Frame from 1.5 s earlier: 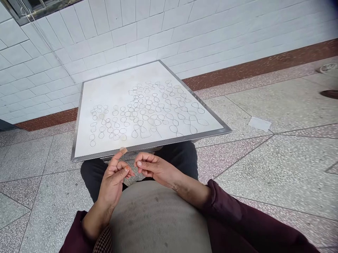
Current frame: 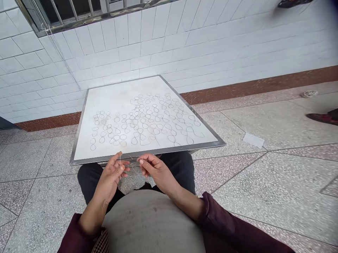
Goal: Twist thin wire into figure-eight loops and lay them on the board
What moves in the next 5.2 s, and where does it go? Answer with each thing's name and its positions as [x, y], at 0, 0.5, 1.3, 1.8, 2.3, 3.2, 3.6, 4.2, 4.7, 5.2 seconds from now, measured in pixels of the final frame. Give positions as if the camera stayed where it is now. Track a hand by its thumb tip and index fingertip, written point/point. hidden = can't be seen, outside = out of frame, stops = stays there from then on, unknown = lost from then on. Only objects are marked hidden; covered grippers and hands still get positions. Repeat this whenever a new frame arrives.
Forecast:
left hand: [125, 163]/[123, 152] [127, 164]/[124, 155] [129, 166]/[125, 157] [131, 168]/[126, 153] [133, 172]/[127, 155] [130, 167]/[127, 157] [133, 170]/[131, 160] [130, 167]/[125, 153] [125, 165]/[124, 153] [128, 166]/[124, 154]
right hand: [138, 159]/[138, 161] [135, 164]/[135, 162] [131, 168]/[132, 168] [134, 166]/[129, 161] [130, 163]/[129, 165] [133, 164]/[133, 163] [133, 165]/[134, 166] [133, 167]/[131, 170] [132, 165]/[130, 169] [132, 165]/[131, 169]

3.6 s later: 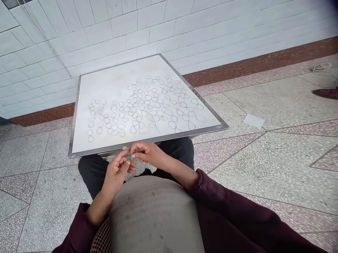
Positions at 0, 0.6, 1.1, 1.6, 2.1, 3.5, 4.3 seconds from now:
left hand: [132, 160]/[130, 150] [128, 157]/[123, 144] [124, 156]/[122, 144] [126, 157]/[122, 144] [128, 158]/[123, 145] [135, 162]/[130, 151] [129, 158]/[123, 147]
right hand: [132, 155]/[132, 155] [132, 157]/[130, 160] [130, 156]/[129, 159] [131, 155]/[130, 160] [130, 145]/[128, 143] [130, 157]/[130, 162] [131, 159]/[123, 149]

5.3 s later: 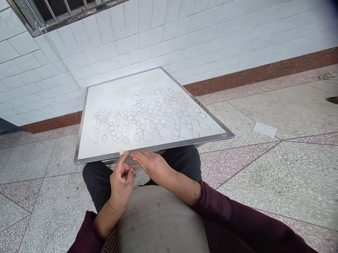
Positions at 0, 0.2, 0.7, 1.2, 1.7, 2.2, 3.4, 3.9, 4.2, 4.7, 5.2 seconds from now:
thin metal wire piece: [132, 163] [132, 163] [130, 159] [116, 155] [118, 158] [122, 160] [123, 160] [124, 161] [122, 158] [124, 156] [125, 157]
left hand: [133, 168]/[125, 152] [133, 168]/[128, 152] [130, 166]/[121, 151] [118, 159]/[108, 149] [119, 159]/[110, 149] [122, 161]/[114, 150] [122, 161]/[114, 151] [122, 161]/[114, 150] [121, 153]/[112, 147] stops
right hand: [136, 158]/[131, 159] [138, 159]/[133, 160] [135, 157]/[133, 155] [131, 162]/[133, 167] [126, 165]/[125, 165] [127, 163]/[128, 165] [128, 162]/[129, 166] [127, 164]/[129, 167] [124, 165]/[124, 157] [126, 161]/[124, 155] [128, 167]/[128, 160]

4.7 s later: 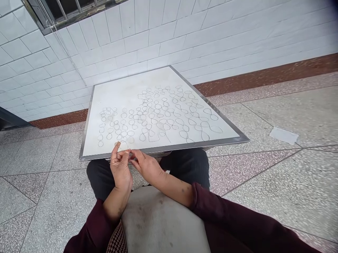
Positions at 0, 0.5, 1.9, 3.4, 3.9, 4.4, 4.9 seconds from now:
thin metal wire piece: [129, 155] [130, 156] [142, 164] [142, 161] [141, 166] stops
left hand: [128, 151]/[118, 143] [128, 152]/[119, 145] [142, 166]/[134, 152] [140, 169]/[139, 160] [142, 171]/[141, 163] [143, 170]/[139, 159] [139, 167]/[133, 157]
right hand: [131, 160]/[129, 154] [133, 166]/[133, 159] [144, 164]/[143, 164] [143, 162]/[144, 165] [144, 164]/[144, 167] [143, 166]/[144, 170] [142, 168]/[141, 169]

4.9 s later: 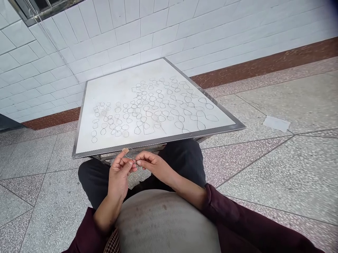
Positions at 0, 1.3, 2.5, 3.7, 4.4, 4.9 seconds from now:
thin metal wire piece: [134, 161] [132, 159] [129, 158] [129, 158] [129, 164] [126, 160]
left hand: [132, 160]/[127, 150] [132, 158]/[129, 152] [126, 157]/[121, 151] [129, 159]/[122, 149] [131, 161]/[123, 151] [128, 160]/[121, 151]
right hand: [136, 161]/[136, 162] [134, 160]/[135, 163] [134, 163]/[134, 160] [135, 162]/[132, 158] [134, 164]/[130, 168] [134, 164]/[129, 159]

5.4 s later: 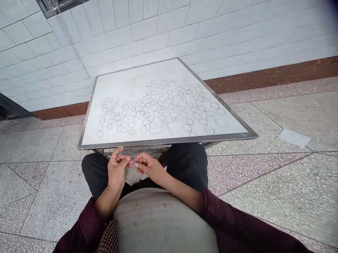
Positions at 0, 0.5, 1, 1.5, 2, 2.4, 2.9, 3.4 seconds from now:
thin metal wire piece: [128, 155] [131, 156] [134, 158] [135, 160] [137, 160] [137, 160] [130, 156] [132, 155]
left hand: [130, 155]/[122, 147] [133, 157]/[125, 147] [138, 161]/[129, 148] [138, 161]/[131, 150] [139, 166]/[132, 150] [140, 167]/[135, 150] [131, 157]/[123, 149] [133, 155]/[129, 148]
right hand: [134, 163]/[136, 161] [135, 160]/[135, 162] [137, 157]/[137, 159] [137, 157]/[137, 160] [136, 155]/[138, 158] [139, 155]/[138, 157] [136, 162]/[136, 162] [136, 159]/[137, 159]

